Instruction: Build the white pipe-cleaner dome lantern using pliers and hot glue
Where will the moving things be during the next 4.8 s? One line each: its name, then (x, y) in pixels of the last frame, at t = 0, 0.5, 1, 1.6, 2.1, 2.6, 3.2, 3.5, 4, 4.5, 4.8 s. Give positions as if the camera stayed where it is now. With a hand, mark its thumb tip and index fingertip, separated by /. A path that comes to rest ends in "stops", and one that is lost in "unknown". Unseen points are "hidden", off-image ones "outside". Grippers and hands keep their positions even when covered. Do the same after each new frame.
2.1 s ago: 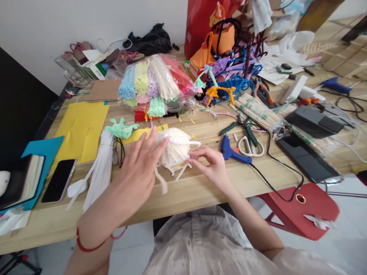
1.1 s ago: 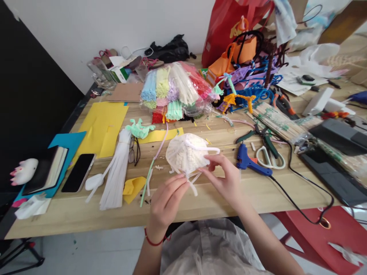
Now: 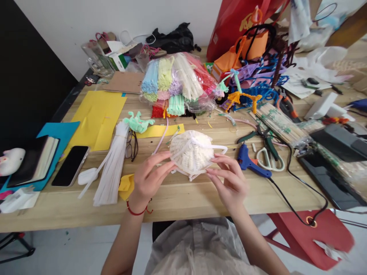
white pipe-cleaner dome lantern: (191, 152) (192, 150) (193, 147) stops
blue hot glue gun: (247, 161) (247, 161) (247, 161) (252, 158) (247, 181) (240, 179) stops
left hand: (174, 167)/(175, 164) (195, 176)/(196, 171) (201, 166)/(203, 167) (204, 164)/(202, 166) (204, 167)/(201, 165) (205, 167)/(201, 165) (205, 166)/(201, 166) (205, 165)/(201, 166) (206, 166)/(202, 165) (206, 163)/(201, 165) (204, 162)/(202, 166)
right hand: (209, 174)/(208, 172) (208, 170)/(211, 170) (239, 163)/(238, 156) (250, 167)/(255, 153) (248, 190)/(253, 181) (241, 184)/(247, 180) (240, 183)/(247, 179) (239, 185)/(246, 180) stops

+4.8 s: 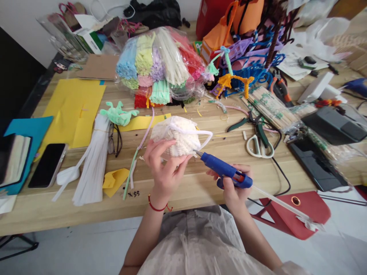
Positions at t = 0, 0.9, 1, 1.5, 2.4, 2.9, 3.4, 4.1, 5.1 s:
blue hot glue gun: (225, 170) (226, 169) (226, 169) (241, 156) (239, 147) stops
left hand: (188, 155)/(185, 160) (187, 154)/(185, 159) (187, 153)/(185, 158) (188, 152)/(183, 158) (188, 154)/(170, 154) (169, 160)/(162, 130) (175, 162)/(165, 130) (183, 155)/(165, 127) (175, 158)/(165, 126)
right hand: (223, 178)/(232, 170) (223, 177)/(232, 168) (223, 178)/(232, 169) (234, 168)/(244, 156) (192, 154)/(188, 119) (191, 153)/(186, 122) (191, 155)/(187, 124) (188, 155)/(185, 124) (203, 128)/(200, 129)

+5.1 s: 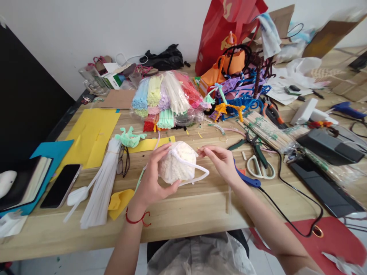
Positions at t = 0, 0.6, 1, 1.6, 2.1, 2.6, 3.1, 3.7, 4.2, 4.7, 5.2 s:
white pipe-cleaner dome lantern: (178, 163) (179, 163) (177, 164) (177, 164) (189, 168) (183, 166) (184, 165) (181, 165) (183, 165) (186, 163) (187, 164)
left hand: (178, 179)/(170, 151) (188, 183)/(173, 151) (161, 193)/(146, 148) (158, 184)/(161, 173) (166, 180)/(168, 170) (168, 149)/(175, 141) (180, 140)/(182, 141) (163, 160)/(169, 147) (166, 166)/(169, 152) (173, 174)/(168, 170) (169, 179)/(171, 171)
right hand: (203, 152)/(200, 152) (197, 159)/(197, 156) (219, 145)/(212, 143) (206, 186)/(201, 178) (212, 188)/(210, 183) (198, 187)/(205, 162) (192, 181)/(201, 156) (195, 177)/(198, 154) (201, 168)/(197, 149) (196, 211)/(178, 205) (225, 180)/(228, 168)

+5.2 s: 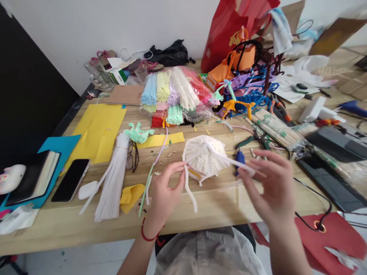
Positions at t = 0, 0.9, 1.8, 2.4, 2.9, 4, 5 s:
white pipe-cleaner dome lantern: (205, 157) (209, 150) (205, 149) (210, 151) (209, 150) (209, 150) (206, 151)
left hand: (183, 173)/(186, 165) (190, 173)/(195, 169) (195, 172)/(199, 170) (211, 171)/(214, 172) (212, 170)/(215, 172) (207, 168)/(213, 151) (200, 171)/(205, 173)
right hand: (243, 173)/(249, 161) (194, 130)/(190, 133) (181, 139)/(178, 138) (183, 145)/(182, 150) (235, 143)/(227, 139) (224, 172)/(228, 171) (226, 162)/(228, 163)

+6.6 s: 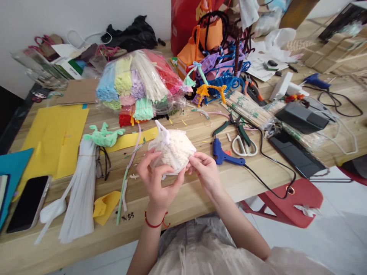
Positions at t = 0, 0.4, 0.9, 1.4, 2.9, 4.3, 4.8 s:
white pipe-cleaner dome lantern: (173, 151) (172, 150) (171, 150) (171, 150) (175, 150) (162, 151) (164, 154)
left hand: (181, 167)/(173, 173) (183, 166)/(175, 173) (183, 164)/(175, 169) (186, 160)/(172, 159) (187, 164)/(169, 145) (136, 182)/(126, 150) (160, 183)/(149, 165)
right hand: (190, 158)/(190, 158) (191, 155)/(189, 158) (189, 158)/(188, 157) (189, 156)/(191, 154) (192, 156)/(192, 158) (199, 175)/(198, 173) (187, 178)/(186, 180)

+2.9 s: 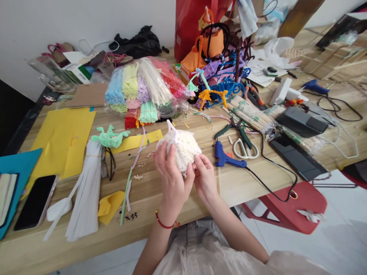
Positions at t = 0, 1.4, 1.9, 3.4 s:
white pipe-cleaner dome lantern: (179, 150) (167, 151) stops
left hand: (190, 164)/(175, 145) (143, 180)/(134, 150) (165, 183)/(154, 165) (167, 188)/(170, 188)
right hand: (195, 157)/(195, 159) (202, 176)/(201, 174) (190, 179)/(189, 180) (174, 187)/(170, 190)

